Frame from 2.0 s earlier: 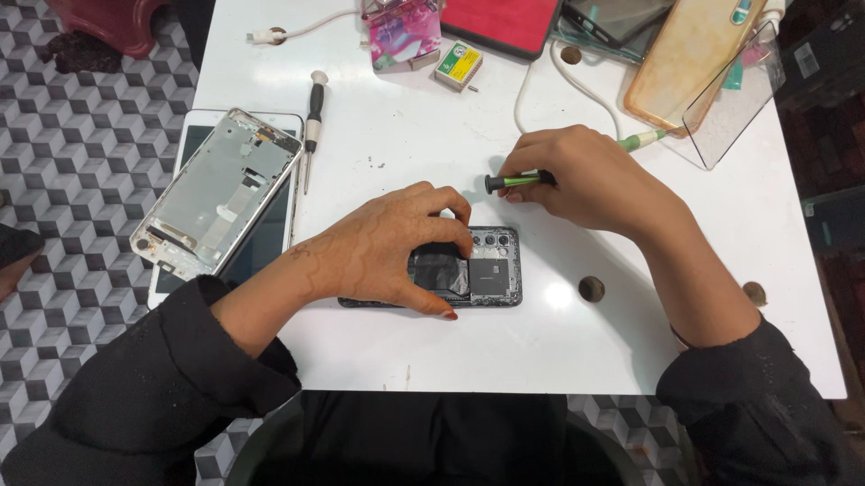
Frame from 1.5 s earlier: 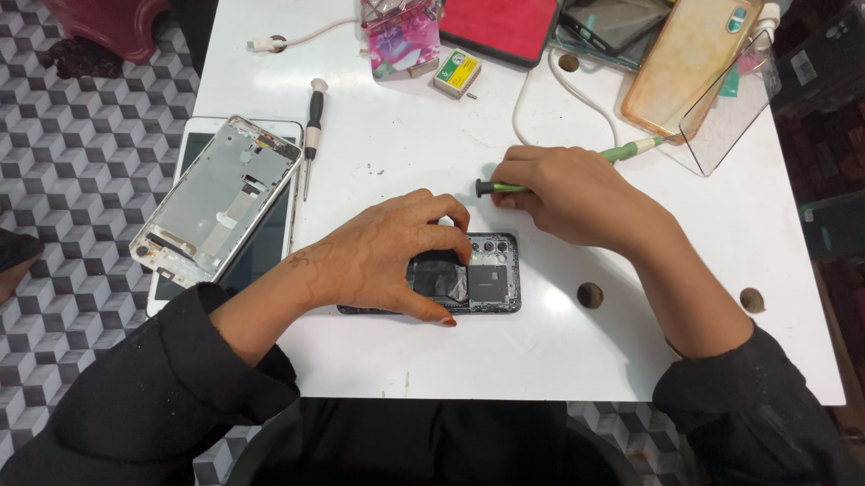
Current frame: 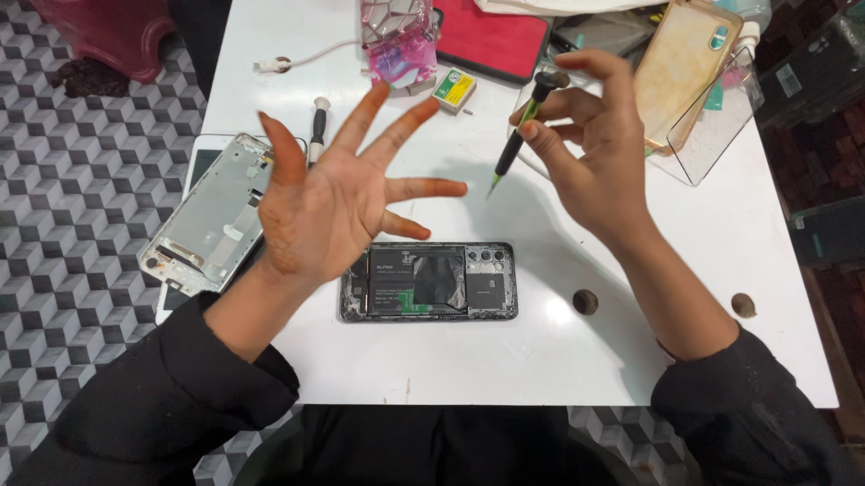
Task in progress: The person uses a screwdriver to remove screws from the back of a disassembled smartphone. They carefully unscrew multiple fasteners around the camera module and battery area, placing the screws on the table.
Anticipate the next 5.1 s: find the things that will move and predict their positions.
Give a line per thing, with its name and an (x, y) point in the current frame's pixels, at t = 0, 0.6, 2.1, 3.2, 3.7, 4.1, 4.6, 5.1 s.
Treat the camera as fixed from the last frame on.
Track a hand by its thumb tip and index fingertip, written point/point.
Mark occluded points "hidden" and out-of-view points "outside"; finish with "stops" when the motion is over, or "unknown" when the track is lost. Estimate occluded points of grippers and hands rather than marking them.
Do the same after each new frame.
black and green screwdriver: (520, 131) (501, 133) (506, 122) (489, 178) (507, 211) (505, 224) (516, 227) (509, 219)
left hand: (260, 124)/(387, 74) (261, 131)/(399, 82) (436, 284)/(477, 171) (457, 338)/(466, 277) (456, 334)/(465, 280) (457, 339)/(466, 282) (457, 334)/(476, 281) (458, 333)/(474, 283)
right hand: (525, 124)/(559, 70) (511, 129)/(529, 90) (486, 164)/(532, 55) (497, 227)/(484, 121) (510, 209)/(527, 185) (517, 213)/(532, 200) (525, 205)/(561, 202) (526, 203)/(542, 194)

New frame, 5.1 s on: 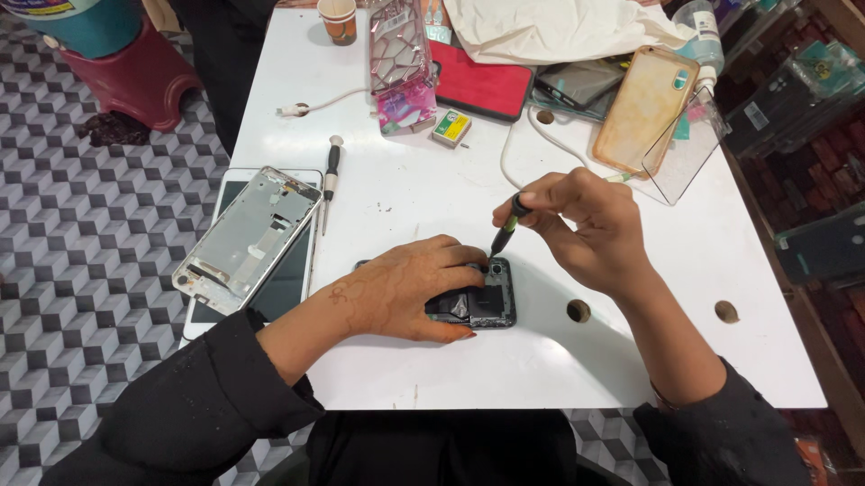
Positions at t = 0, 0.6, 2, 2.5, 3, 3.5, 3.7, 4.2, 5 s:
black and green screwdriver: (507, 228) (508, 232) (511, 214) (516, 200) (509, 220) (502, 239) (502, 238) (494, 246) (532, 240)
left hand: (465, 338)/(478, 292) (466, 337)/(480, 293) (372, 209)/(380, 215) (369, 205)/(387, 198) (442, 222)/(447, 225) (456, 222)/(457, 228) (456, 224)/(457, 227) (461, 237)/(454, 239) (452, 230)/(449, 230)
right hand: (521, 214)/(534, 204) (511, 232)/(540, 206) (504, 213)/(538, 173) (522, 183)/(552, 153) (466, 231)/(486, 216) (460, 238)/(471, 223) (466, 230)/(466, 222) (504, 242)/(472, 228) (517, 263)/(508, 251)

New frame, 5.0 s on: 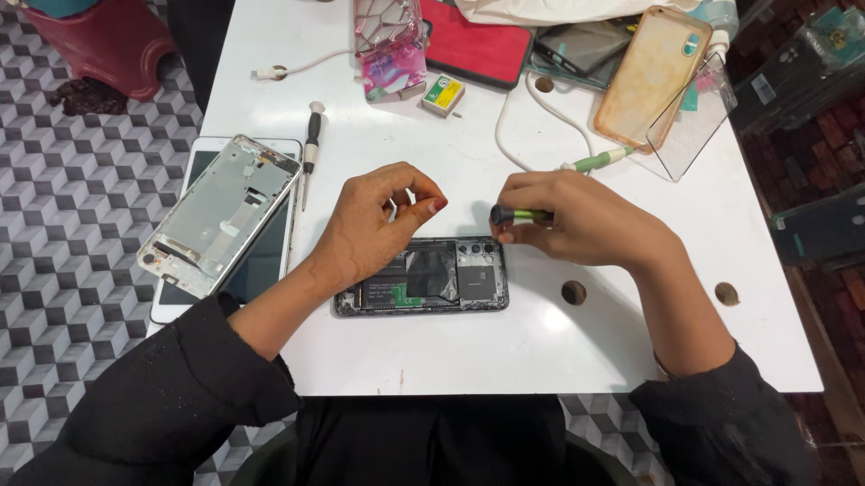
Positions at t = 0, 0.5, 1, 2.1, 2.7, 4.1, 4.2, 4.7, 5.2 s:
black and green screwdriver: (524, 216) (500, 237) (498, 235) (524, 247) (519, 231) (517, 229) (515, 231) (536, 176) (520, 210)
left hand: (440, 205)/(437, 205) (443, 227)/(436, 219) (441, 254)/(431, 233) (444, 335)/(454, 263) stops
right hand: (507, 241)/(499, 228) (496, 256)/(478, 246) (499, 241)/(475, 228) (516, 272)/(503, 252) (508, 264)/(504, 239) (504, 267)/(507, 243) (505, 270)/(502, 239) (527, 175)/(537, 139) (530, 193)/(553, 168)

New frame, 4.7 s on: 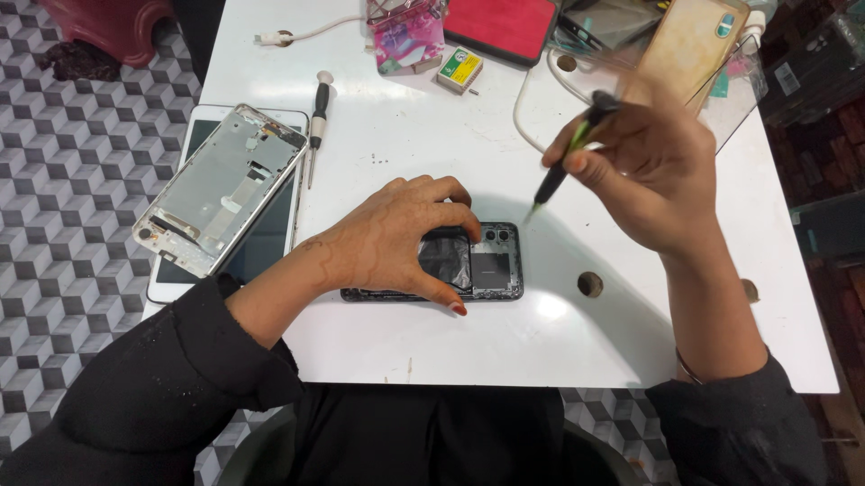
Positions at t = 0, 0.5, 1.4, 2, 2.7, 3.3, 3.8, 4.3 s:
black and green screwdriver: (568, 157) (544, 193) (544, 218) (557, 229) (565, 221) (566, 216) (555, 205) (552, 196)
left hand: (458, 318)/(470, 247) (457, 320)/(470, 249) (458, 317)/(471, 245) (351, 133)/(366, 133) (352, 159)/(383, 166) (379, 166)/(381, 174) (365, 185)/(385, 164) (355, 148)/(365, 135)
right hand: (558, 156)/(572, 116) (556, 175)/(584, 150) (561, 205)/(566, 192) (576, 209)/(602, 217) (572, 230)/(632, 205) (568, 224)/(632, 200) (568, 232)/(610, 186) (548, 215)/(595, 173)

